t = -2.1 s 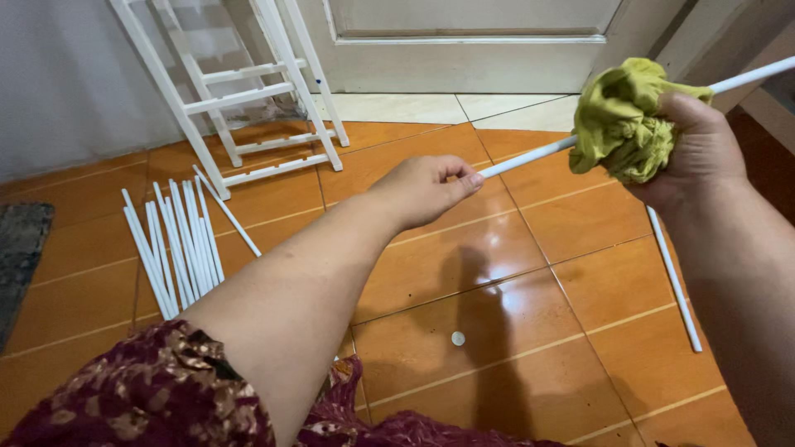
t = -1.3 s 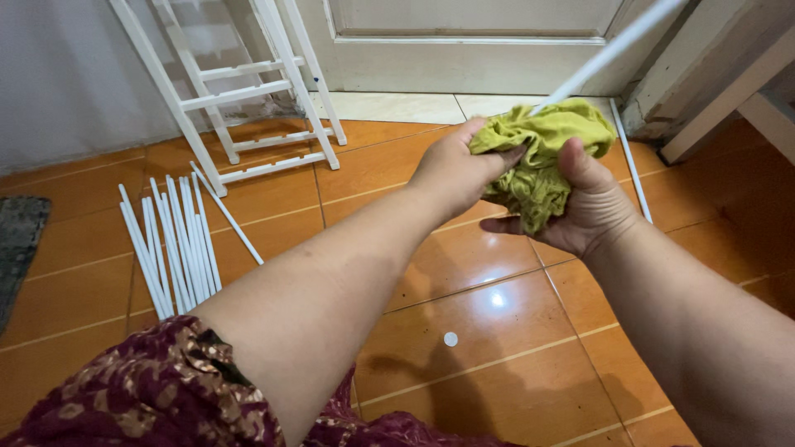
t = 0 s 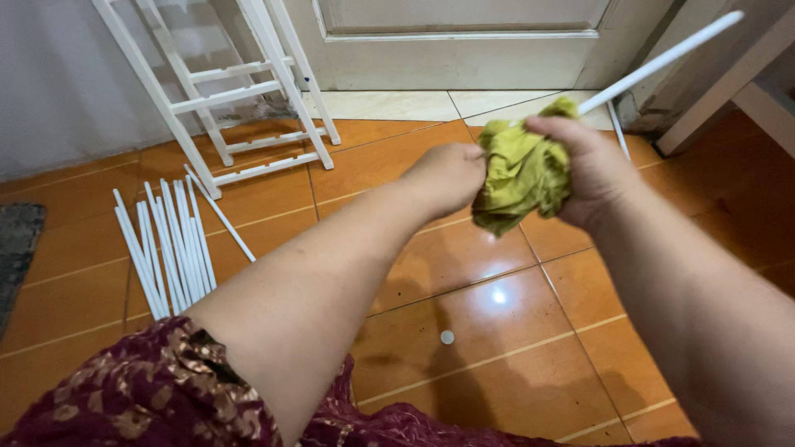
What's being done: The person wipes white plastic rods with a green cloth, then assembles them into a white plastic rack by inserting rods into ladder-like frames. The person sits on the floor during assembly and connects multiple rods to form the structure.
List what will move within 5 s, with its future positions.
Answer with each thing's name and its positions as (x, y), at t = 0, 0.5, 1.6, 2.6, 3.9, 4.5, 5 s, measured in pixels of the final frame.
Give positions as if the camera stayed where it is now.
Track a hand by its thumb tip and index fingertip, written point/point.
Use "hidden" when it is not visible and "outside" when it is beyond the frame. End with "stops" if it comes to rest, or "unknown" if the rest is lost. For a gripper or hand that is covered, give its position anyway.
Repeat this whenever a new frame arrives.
green cloth: (522, 171) (735, 98) (516, 172) (533, 152) (609, 114) (636, 89) (598, 97)
white plastic rod: (528, 137) (516, 124) (648, 119) (654, 109) (554, 118) (507, 122) (461, 142)
left hand: (490, 159)/(494, 172) (376, 122)/(373, 158) (482, 165)/(487, 146) (491, 148)/(505, 135) (430, 160)/(414, 164) (413, 148)/(403, 159) (454, 147)/(439, 153)
right hand: (533, 114)/(518, 118) (747, 35)/(723, 42) (529, 117)/(500, 128) (554, 108)/(535, 108) (661, 62)/(642, 57) (694, 31)/(658, 23) (662, 40)/(631, 38)

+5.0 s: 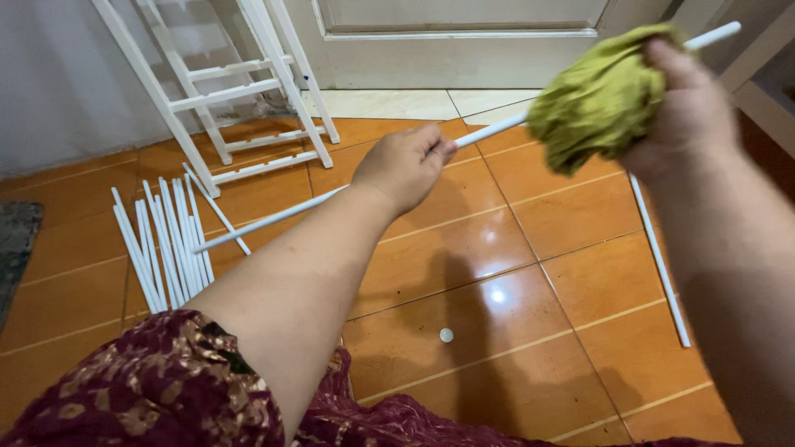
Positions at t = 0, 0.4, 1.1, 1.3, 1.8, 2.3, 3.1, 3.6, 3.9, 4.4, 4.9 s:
green cloth: (596, 99) (628, 98) (531, 142) (613, 100) (682, 97) (562, 131) (491, 166) (521, 148) (658, 91) (561, 116) (703, 70)
white plastic rod: (460, 143) (437, 152) (527, 124) (514, 122) (560, 113) (632, 78) (629, 82) (625, 88) (560, 97) (542, 109) (475, 142)
left hand: (454, 148)/(438, 154) (436, 157)/(422, 166) (496, 144)/(492, 145) (456, 150)/(445, 148) (415, 143)/(415, 145) (473, 132)/(487, 152) (461, 106)/(459, 119) (482, 128)/(488, 137) (388, 124)/(391, 143) (475, 151)/(470, 160) (387, 179)/(379, 190)
right hand: (660, 43)/(628, 41) (700, 33)/(657, 29) (561, 77)/(527, 84) (684, 42)/(639, 45) (760, 49)/(696, 46) (607, 73)/(570, 78) (516, 110)/(481, 118) (555, 87)/(526, 91) (734, 21)/(687, 20) (613, 50)/(588, 57) (769, 4)/(713, 12)

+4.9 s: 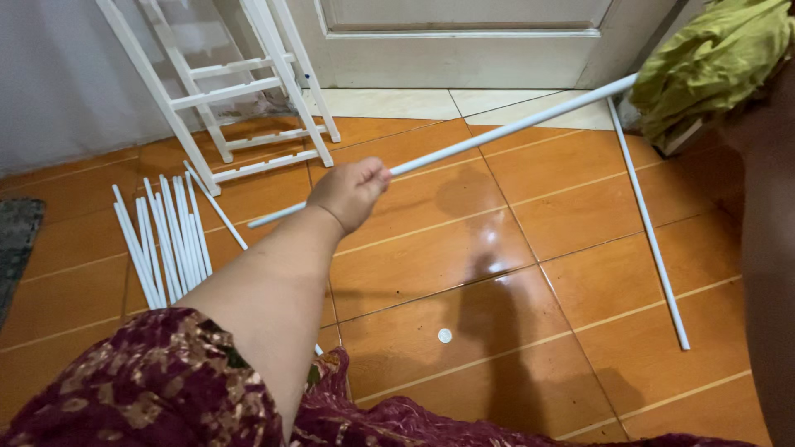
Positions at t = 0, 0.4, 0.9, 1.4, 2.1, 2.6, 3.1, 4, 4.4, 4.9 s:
green cloth: (711, 67) (656, 55) (391, 266) (385, 291) (428, 287) (555, 286) (680, 383) (576, 337) (520, 339) (570, 196)
white plastic rod: (478, 139) (286, 95) (128, 233) (177, 304) hidden hidden hidden hidden hidden hidden
white plastic rod: (645, 217) (645, 217) (645, 217) (645, 217) (645, 217) (645, 217) (650, 206) (612, 186) (544, 156) (586, 115)
left hand: (389, 176)/(381, 187) (279, 81)/(294, 106) (165, 260)/(165, 252) (201, 335)/(200, 325) (263, 247)/(262, 252) (491, 216)/(492, 214) (532, 256)/(522, 253) (529, 267)/(508, 262) (507, 237)/(503, 235) (500, 184)/(488, 194)
right hand: outside/(722, 8) outside (380, 206)/(373, 232) (371, 244)/(369, 265) (414, 257)/(418, 262) (538, 245)/(536, 244) (648, 329)/(659, 327) (548, 297)/(546, 314) (493, 283)/(472, 282) (623, 156)/(569, 161)

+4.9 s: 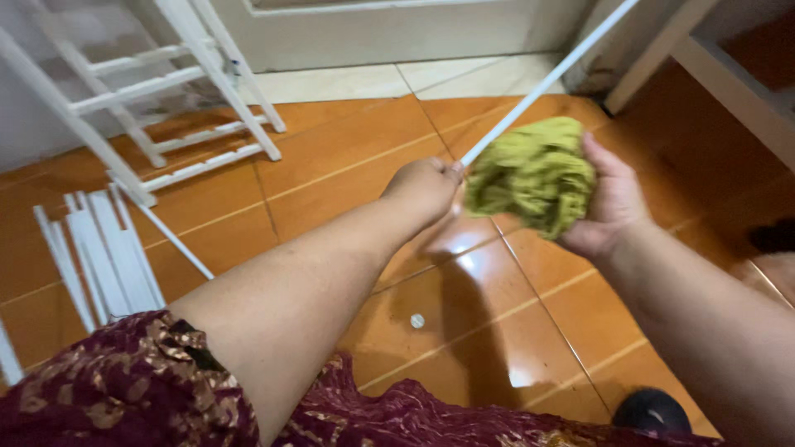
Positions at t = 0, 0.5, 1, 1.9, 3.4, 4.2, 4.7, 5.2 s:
green cloth: (532, 174) (659, 155) (492, 191) (534, 152) (524, 124) (485, 142) (479, 154) (470, 160)
white plastic rod: (540, 89) (623, 154) (435, 186) (428, 163) (564, 92) (575, 105) (575, 103) (564, 92)
left hand: (463, 167)/(453, 179) (460, 204)/(447, 218) (445, 188)/(429, 186) (412, 182)/(394, 170) (328, 75)/(375, 93) (427, 141)/(416, 141) (423, 142)/(420, 171) (430, 148)/(435, 147)
right hand: (580, 129)/(528, 138) (687, 126)/(667, 118) (504, 160)/(486, 157) (547, 124)/(529, 122) (550, 81)/(519, 84) (505, 101)/(479, 103) (490, 117)/(469, 119) (483, 120)/(469, 120)

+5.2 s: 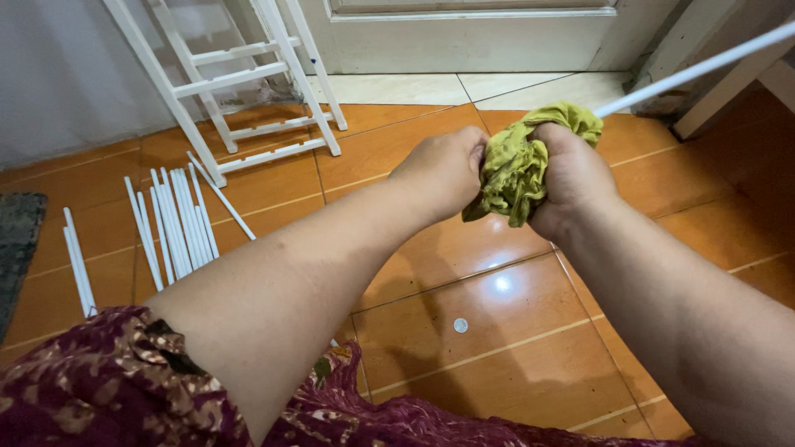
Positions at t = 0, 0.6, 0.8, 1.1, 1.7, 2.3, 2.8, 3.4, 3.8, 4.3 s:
green cloth: (519, 165) (532, 147) (605, 106) (647, 101) (648, 79) (599, 103) (608, 108) (727, 78) (533, 147) (554, 130)
white plastic rod: (627, 102) (625, 83) (593, 92) (578, 100) (528, 103) (485, 134) (489, 145) (482, 122) (543, 119) (607, 90)
left hand: (479, 149)/(484, 149) (467, 150)/(466, 148) (410, 151)/(413, 142) (415, 137)/(399, 138) (430, 126)/(428, 132) (487, 138)/(477, 147) (489, 148)/(480, 161) (418, 143)/(407, 146) (491, 147)/(481, 147) (470, 140)/(465, 144)
right hand: (538, 125)/(522, 124) (550, 107)/(538, 106) (637, 66)/(622, 66) (690, 54)/(664, 51) (697, 34)/(655, 26) (641, 61)/(609, 59) (649, 58)/(607, 58) outside/(719, 27) (549, 110)/(526, 112) (576, 84)/(560, 86)

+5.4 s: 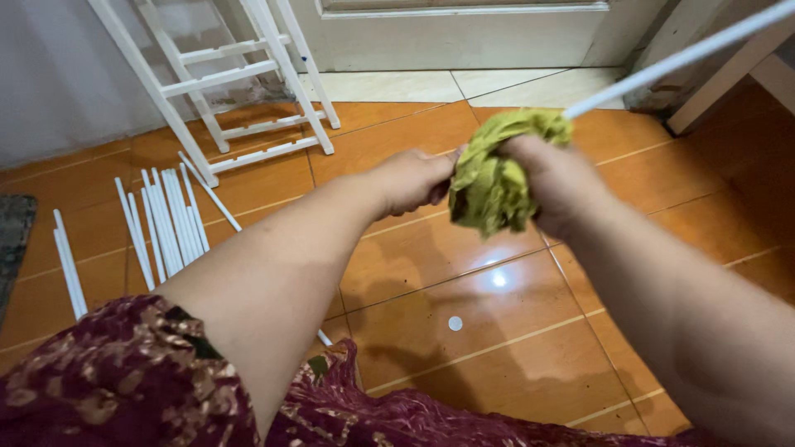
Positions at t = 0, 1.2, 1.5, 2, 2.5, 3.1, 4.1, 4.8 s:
green cloth: (499, 171) (690, 49) (656, 53) (481, 176) (416, 256) (409, 308) (381, 293) (366, 319)
white plastic rod: (621, 87) (494, 109) (485, 112) (485, 101) (298, 122) (164, 304) (190, 305) (164, 309)
left hand: (458, 158)/(428, 201) (371, 160)/(361, 168) (406, 142)/(399, 169) (470, 95)/(479, 95) (227, 37)/(234, 30) (176, 300)/(177, 300) (191, 318)/(191, 317) (223, 349)/(214, 335)
right hand: (510, 137)/(493, 136) outside outside (470, 158)/(469, 156) (411, 260)/(408, 245) (406, 311)/(403, 293) (364, 290)/(360, 260) (343, 323)/(350, 296)

